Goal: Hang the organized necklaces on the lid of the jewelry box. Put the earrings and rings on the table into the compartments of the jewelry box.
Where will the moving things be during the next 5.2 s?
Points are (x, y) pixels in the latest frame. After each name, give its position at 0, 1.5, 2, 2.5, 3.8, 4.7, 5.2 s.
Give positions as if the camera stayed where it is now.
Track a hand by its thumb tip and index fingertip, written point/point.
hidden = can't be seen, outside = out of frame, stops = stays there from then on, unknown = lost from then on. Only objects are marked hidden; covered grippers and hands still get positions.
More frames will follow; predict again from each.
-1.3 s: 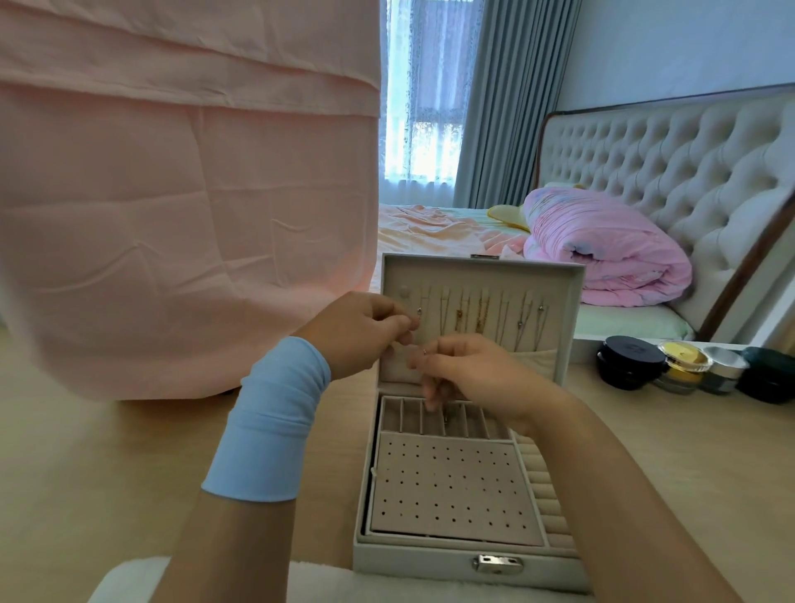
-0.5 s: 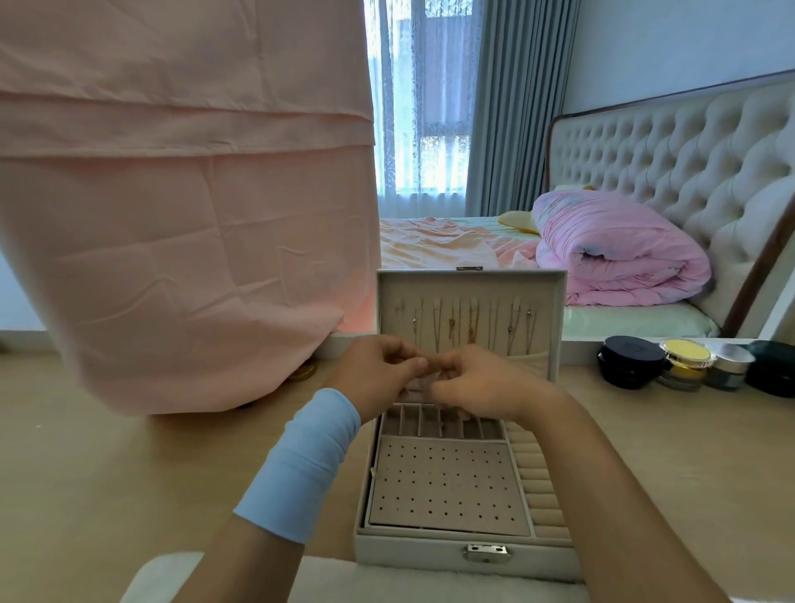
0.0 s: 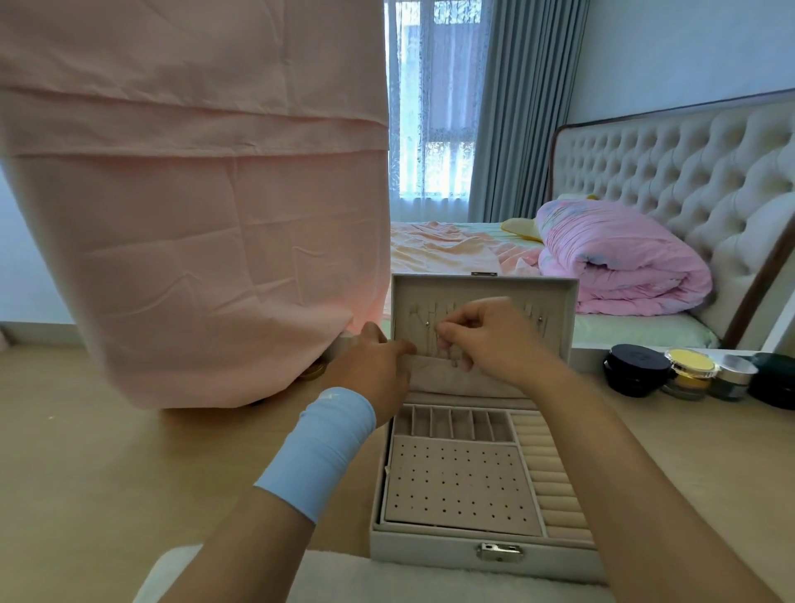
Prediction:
white jewelry box: (482, 420) (479, 417) (429, 415) (370, 407) (370, 407) (380, 410) (413, 407)
pile of earrings and rings: hidden hidden (548, 399) (523, 398) (594, 430) (622, 474) (622, 474)
left hand: (408, 361)/(417, 344) (580, 429)/(565, 391) (555, 480)/(519, 404) (501, 406)/(488, 370) (579, 442)/(567, 419) (452, 459)/(443, 401) (479, 467)/(466, 415)
right hand: (442, 327)/(441, 344) (561, 405)/(557, 390) (551, 454)/(515, 418) (541, 417)/(519, 393) (597, 450)/(579, 414) (473, 472)/(459, 415) (498, 488)/(476, 424)

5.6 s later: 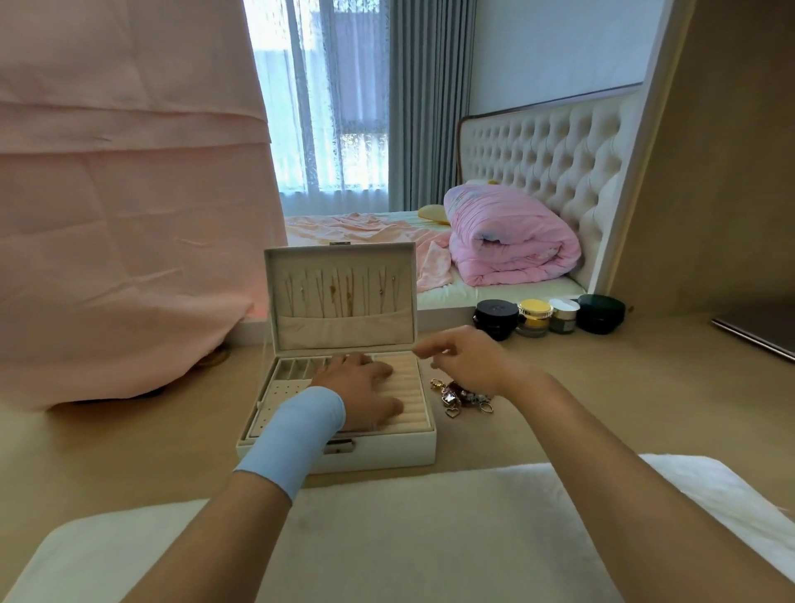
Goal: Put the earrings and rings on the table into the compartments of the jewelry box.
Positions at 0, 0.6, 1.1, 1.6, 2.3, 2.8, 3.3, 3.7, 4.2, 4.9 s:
gold ring: hidden hidden (410, 346) (390, 366) (394, 408) (402, 410) stops
small silver earring: hidden hidden hidden hidden hidden hidden hidden (443, 386) (434, 350) (362, 337)
left hand: (401, 400)/(391, 364) (401, 351)/(405, 345) (407, 348)/(407, 335) (390, 372)/(384, 362) (394, 405)/(393, 399) (407, 401)/(404, 398) (431, 360)/(434, 364) (433, 359)/(435, 362) (437, 348)/(435, 338) (364, 333)/(365, 327)
right hand: (440, 358)/(414, 352) (429, 378)/(433, 378) (407, 334)/(415, 351) (389, 365)/(386, 364) (396, 415)/(396, 405) (405, 395)/(405, 386) (451, 399)/(445, 389) (442, 397)/(446, 389) (435, 341)/(434, 348) (364, 343)/(360, 335)

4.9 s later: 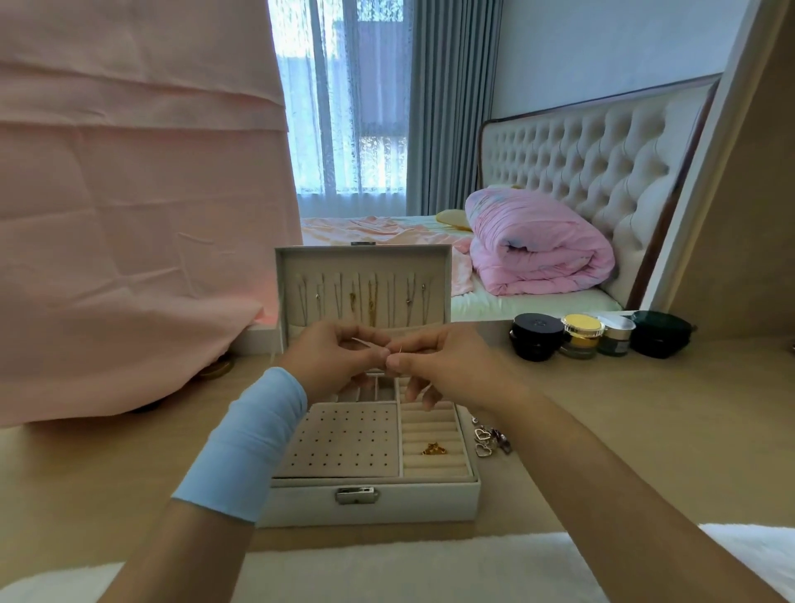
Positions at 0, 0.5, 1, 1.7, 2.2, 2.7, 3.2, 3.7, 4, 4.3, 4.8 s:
small silver earring: (386, 358) (355, 368) (378, 394) hidden hidden hidden hidden hidden hidden hidden hidden
blue flower earring: hidden hidden hidden hidden (514, 404) (500, 363) (495, 372) (479, 370) (441, 365) (359, 371) (344, 388)
blue flower earring: hidden hidden hidden hidden hidden (508, 410) (508, 410) (499, 407) (499, 375) (441, 371) (362, 385)
left hand: (389, 352)/(389, 345) (356, 368)/(355, 366) (370, 382)/(379, 375) (496, 391)/(501, 388) (507, 398)/(514, 382) (497, 380)/(499, 361) (494, 357)/(494, 364) (479, 343)/(483, 348) (441, 344)/(447, 339) (362, 354)/(367, 347) (349, 371)/(349, 364)
right hand: (389, 365)/(383, 355) (360, 366)/(360, 363) (389, 372)/(381, 364) (526, 423)/(511, 413) (508, 385)/(507, 391) (504, 376)/(495, 359) (512, 355)/(494, 358) (505, 403)/(503, 400) (495, 357)/(492, 357) (439, 348)/(431, 348) (360, 358)/(359, 363)

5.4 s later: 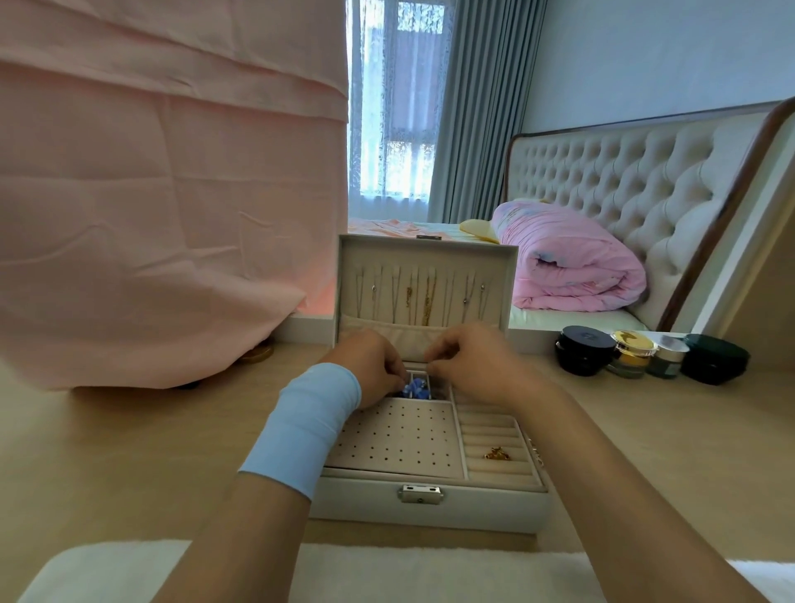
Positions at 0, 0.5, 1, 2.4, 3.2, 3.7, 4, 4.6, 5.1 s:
thin silver ring: hidden hidden hidden (571, 400) (545, 386) (497, 414) (466, 433) stops
silver ring with stone: hidden hidden hidden hidden hidden (539, 408) (501, 424) (493, 437) (495, 440)
left hand: (400, 380)/(408, 382) (403, 380)/(413, 383) (405, 373)/(413, 374) (573, 397)/(572, 394) (546, 379)/(548, 380) (471, 418)/(477, 416) (481, 406)/(481, 403) (475, 432)/(481, 422) (494, 439)/(491, 433)
right hand: (426, 365)/(421, 360) (434, 382)/(415, 386) (427, 370)/(415, 377) (569, 388)/(566, 405) (575, 441)/(572, 439) (544, 395)/(532, 398) (506, 411)/(499, 412) (491, 435)/(495, 430) (493, 436)/(493, 431)

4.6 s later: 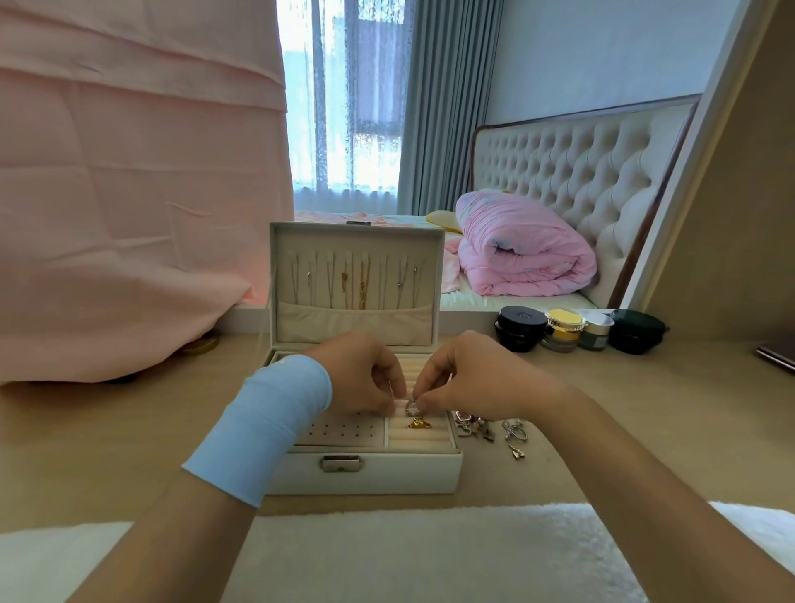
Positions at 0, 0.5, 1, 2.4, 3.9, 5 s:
thin silver ring: (390, 408) (392, 406) (394, 403) (419, 403) hidden (413, 404)
slim metal band ring: hidden hidden hidden hidden (507, 419) (436, 379)
left hand: (399, 404)/(406, 395) (416, 410)/(415, 405) (391, 399)/(397, 392) (416, 399)/(422, 393) (511, 409)/(518, 411) (446, 374)/(444, 366)
right hand: (411, 406)/(416, 401) (415, 407)/(415, 403) (405, 407)/(405, 406) (418, 403)/(419, 402) (516, 443)/(537, 426) (445, 377)/(446, 369)

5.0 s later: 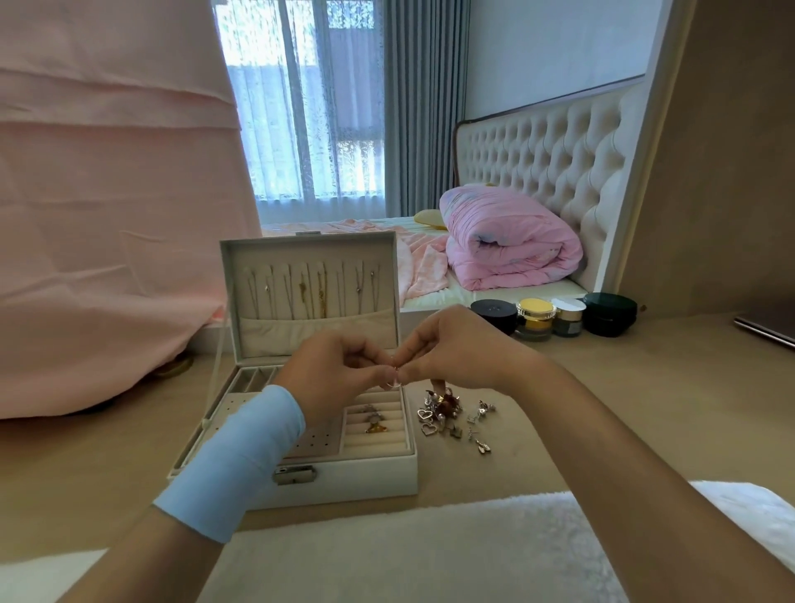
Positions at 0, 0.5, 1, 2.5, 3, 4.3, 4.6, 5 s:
slim metal band ring: (394, 382) (365, 438) (372, 436) (368, 444) stops
gold heart-shaped earrings: (426, 423) hidden hidden (426, 422) (413, 349) (274, 372) (279, 379) hidden
left hand: (396, 376)/(394, 368) (368, 429)/(369, 424) (369, 434)/(367, 425) (418, 375)/(424, 376) (416, 350)/(414, 337) (253, 359)/(272, 352) (269, 368)/(279, 366) (362, 349)/(366, 345)
right hand: (396, 379)/(397, 371) (363, 435)/(370, 431) (375, 434)/(376, 434) (417, 402)/(420, 401) (416, 334)/(411, 341) (280, 361)/(279, 362) (295, 352)/(288, 355) (430, 351)/(421, 354)

